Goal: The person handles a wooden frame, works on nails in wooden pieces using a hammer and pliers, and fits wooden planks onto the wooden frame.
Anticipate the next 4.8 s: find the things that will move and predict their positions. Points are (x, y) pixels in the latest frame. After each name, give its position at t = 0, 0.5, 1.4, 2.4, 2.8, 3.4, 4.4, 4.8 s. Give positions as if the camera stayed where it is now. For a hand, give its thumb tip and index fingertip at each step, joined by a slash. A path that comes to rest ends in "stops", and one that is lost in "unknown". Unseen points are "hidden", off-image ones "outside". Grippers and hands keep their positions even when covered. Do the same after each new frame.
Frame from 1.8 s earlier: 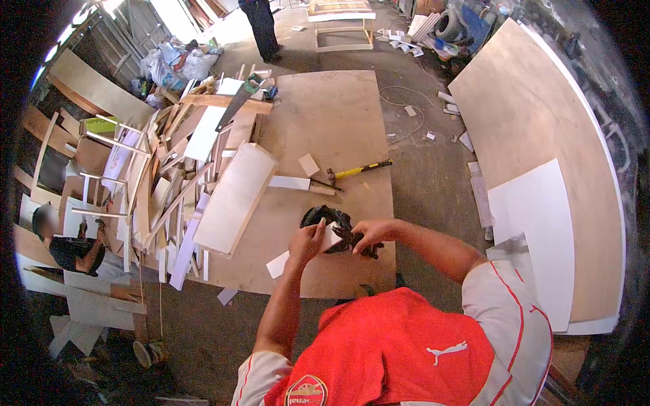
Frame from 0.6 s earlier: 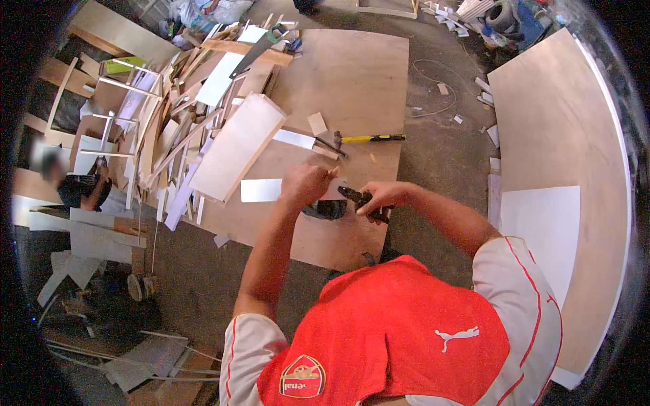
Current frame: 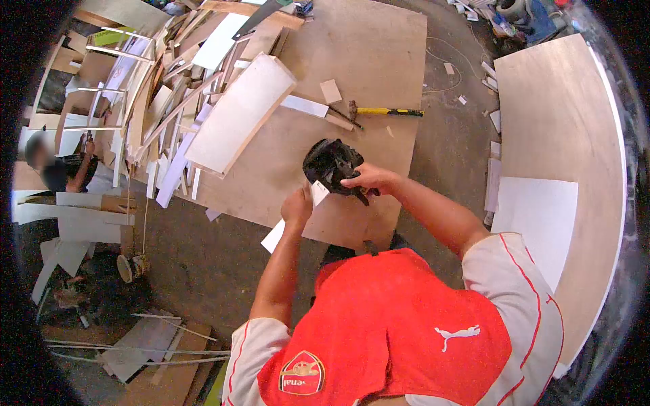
short white-faced wooden plank: (295, 216) (289, 209) (330, 238) (316, 234) (288, 213) (275, 193) (306, 208) (294, 211)
black pliers: (355, 186) (339, 204) (399, 246) (373, 258) (351, 248) (337, 236) (357, 230) (348, 224)
left hand: (308, 185)/(305, 195) (303, 175)/(300, 188) (375, 221)/(365, 215) (298, 248)/(329, 217) (269, 225)/(303, 198) (237, 160)/(251, 151) (300, 192)/(294, 192) (273, 198)/(271, 181)
right hand: (341, 184)/(346, 186) (333, 193)/(332, 197) (395, 256)/(394, 251) (370, 268)/(373, 265) (349, 258)/(353, 257) (334, 246)/(330, 243) (365, 242)/(367, 240) (357, 239)/(352, 235)

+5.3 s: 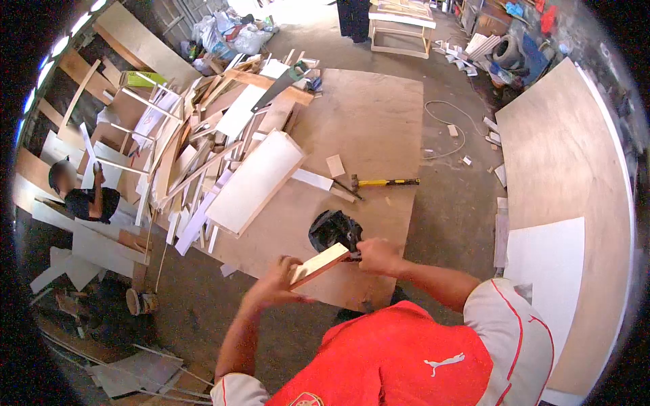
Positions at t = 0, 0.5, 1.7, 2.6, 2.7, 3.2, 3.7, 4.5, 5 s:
short white-faced wooden plank: (316, 266) (328, 286) (322, 263) (366, 271) (374, 275) (418, 279) (477, 198) (407, 144) (374, 139)
black pliers: (354, 256) (370, 278) (352, 246) (369, 252) (379, 254) (420, 255) (466, 190) (406, 142) (371, 132)
left hand: (309, 293)/(300, 266) (332, 294)/(329, 282) (333, 261)/(327, 253) (377, 268)/(375, 264) (385, 274)/(383, 268) (432, 280)/(424, 268) (486, 198)/(477, 186) (405, 133)/(398, 136) (372, 131)/(363, 139)
right hand: (367, 260)/(364, 254) (386, 277)/(384, 273) (345, 248)/(347, 248) (365, 259)/(365, 252) (375, 263)/(371, 258) (425, 267)/(417, 261) (476, 189)/(466, 181) (414, 138)/(408, 134) (379, 125)/(375, 124)

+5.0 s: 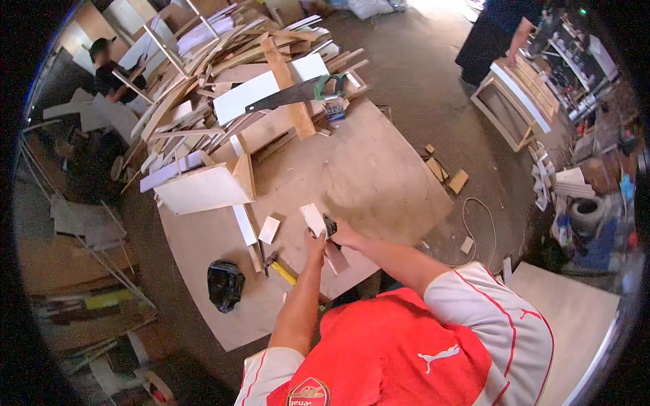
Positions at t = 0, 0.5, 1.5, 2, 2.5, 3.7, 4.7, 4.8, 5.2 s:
short white-faced wooden plank: (324, 238) (319, 218) stops
black pliers: (330, 226) (329, 212) (333, 209) stops
curved brown wooden plank: (288, 88) (288, 88) (288, 88) (288, 88) (288, 88) (286, 94) (281, 144) stops
hand saw with green handle: (299, 93) (299, 93) (299, 93) (299, 93) (299, 93) (299, 93) (303, 132) (302, 133) (319, 152)
left hand: (325, 231)/(315, 227) (319, 216)/(301, 212) (379, 244)/(362, 243) (362, 237)/(343, 229) (334, 214)/(319, 211) (321, 187)/(302, 182) (319, 189)/(295, 187) stops
right hand: (326, 239)/(330, 229) (338, 211)/(329, 202) (384, 231)/(373, 222) (359, 230)/(345, 215) (342, 208)/(340, 193) (306, 117)/(309, 121) (314, 133)/(317, 139) (311, 129)/(312, 135) (327, 147)/(332, 149)

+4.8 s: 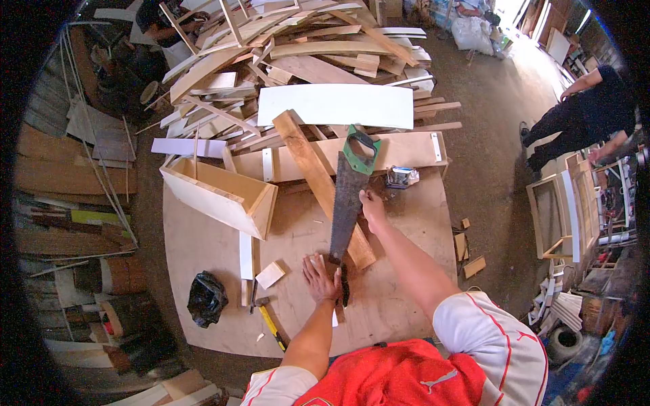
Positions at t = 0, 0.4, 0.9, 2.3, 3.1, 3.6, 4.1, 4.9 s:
long wide white board: (336, 106) (336, 106) (341, 104) (324, 203) (210, 313) (203, 299) (254, 301) (281, 284)
hand saw with green handle: (350, 186) (359, 218) (363, 227) stops
left hand: (339, 269)/(315, 254) (337, 270)/(316, 255) (338, 253)/(317, 244) (300, 262)/(324, 221) (247, 376)/(233, 355) (209, 354)/(199, 332) (237, 354)/(238, 340) (269, 342)/(271, 320)
right hand: (362, 191)/(360, 196) (371, 221)/(374, 223) (409, 122)/(416, 124) (444, 277)/(433, 278) (276, 385)/(279, 387) (266, 353)/(277, 348) (305, 328)/(319, 323) (342, 293)/(352, 292)

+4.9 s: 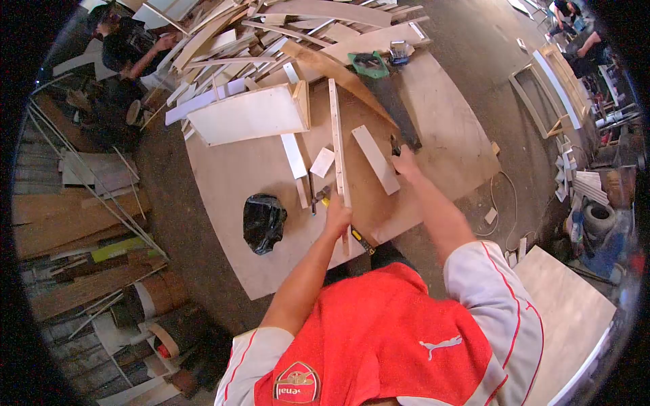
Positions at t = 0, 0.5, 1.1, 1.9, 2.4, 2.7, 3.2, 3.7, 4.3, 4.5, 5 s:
black pliers: (396, 148) (356, 200) (345, 200) (340, 191) (337, 192) (339, 192) (344, 189) stops
left hand: (348, 208)/(342, 182) (353, 202)/(342, 184) (354, 221)/(346, 198) (353, 224)/(351, 208) (352, 224)/(351, 208) (355, 218)/(354, 206) (353, 221)/(347, 212) (352, 220)/(348, 215) (352, 221)/(349, 211) (352, 221)/(350, 210) (352, 222)/(349, 216)
right hand: (393, 154)/(401, 151) (354, 194)/(351, 199) (342, 201)/(344, 201) (340, 186)/(341, 192) (328, 193)/(329, 196) (329, 190)/(328, 193) (337, 179)/(334, 186) stops

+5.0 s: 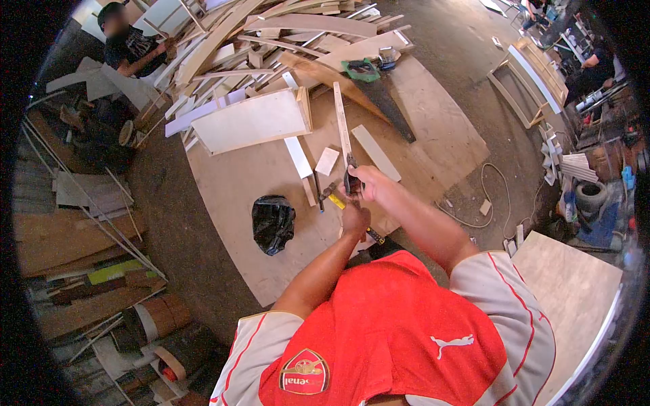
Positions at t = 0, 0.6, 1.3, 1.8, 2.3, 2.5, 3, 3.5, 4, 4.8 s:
black pliers: (351, 177) (351, 177) (352, 177) (353, 168) (371, 173) (365, 181) (384, 159) (406, 158) stops
long wide white board: (345, 145) (345, 145) (346, 145) (348, 143) (344, 156) (341, 158) (353, 154) (397, 161) (461, 147) (448, 118)
left hand: (362, 209)/(358, 206) (362, 209)/(358, 200) (363, 209)/(356, 199) (363, 209)/(352, 191) (353, 207)/(345, 202) (348, 210)/(339, 204) (367, 209)/(357, 203) (410, 213)/(399, 206) (464, 174)/(458, 176) (440, 137)/(430, 138)
right hand: (349, 166)/(344, 177) (349, 167)/(343, 177) (351, 168)/(343, 178) (350, 155)/(344, 167) (368, 165)/(371, 173) (361, 170)/(365, 177) (386, 152)/(387, 159) (415, 161)/(412, 171) (479, 154)/(475, 162) (493, 117)/(484, 105)

